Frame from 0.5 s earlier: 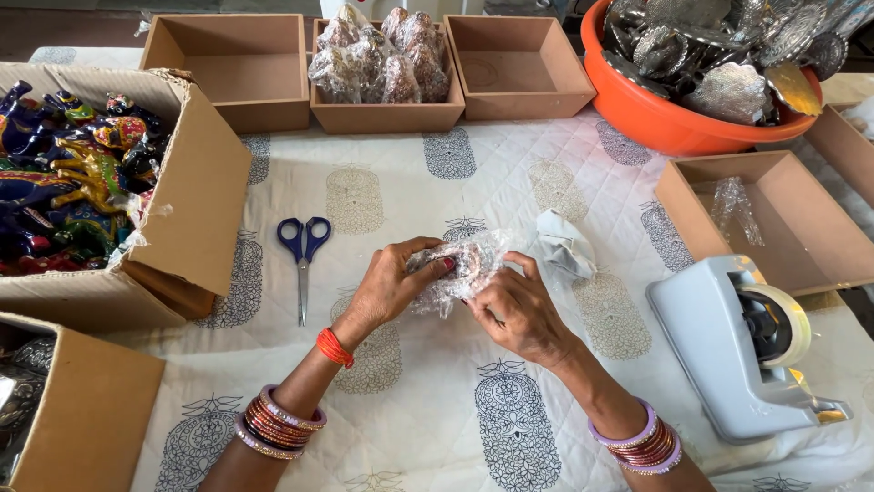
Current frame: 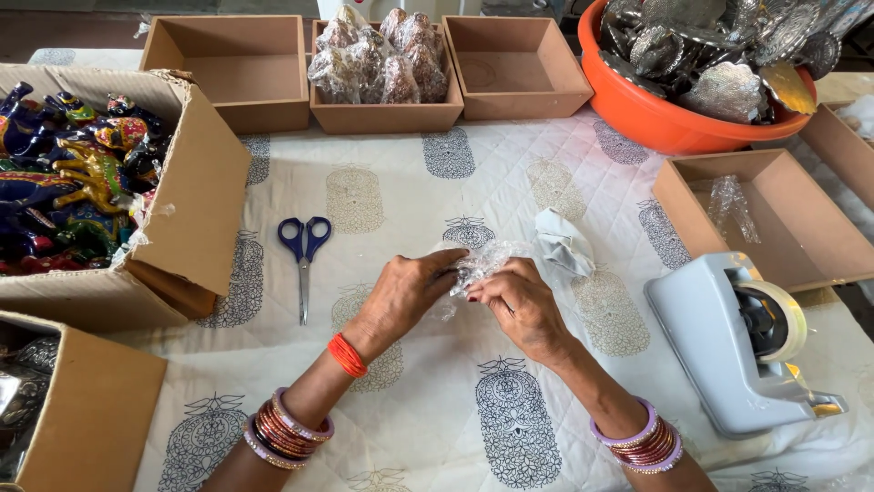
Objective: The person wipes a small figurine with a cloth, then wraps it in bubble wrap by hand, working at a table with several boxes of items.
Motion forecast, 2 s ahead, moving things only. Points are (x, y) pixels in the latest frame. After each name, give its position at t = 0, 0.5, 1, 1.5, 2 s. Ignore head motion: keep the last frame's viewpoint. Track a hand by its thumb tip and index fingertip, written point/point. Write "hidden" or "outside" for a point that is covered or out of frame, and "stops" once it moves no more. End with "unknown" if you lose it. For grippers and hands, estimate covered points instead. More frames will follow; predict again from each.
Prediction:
left hand: (458, 279)/(465, 249) (460, 292)/(466, 256) (460, 281)/(460, 253) (455, 266)/(432, 250) (457, 275)/(445, 257)
right hand: (476, 296)/(485, 295) (479, 287)/(481, 271) (481, 278)/(473, 273) (489, 272)/(476, 258) (487, 283)/(484, 257)

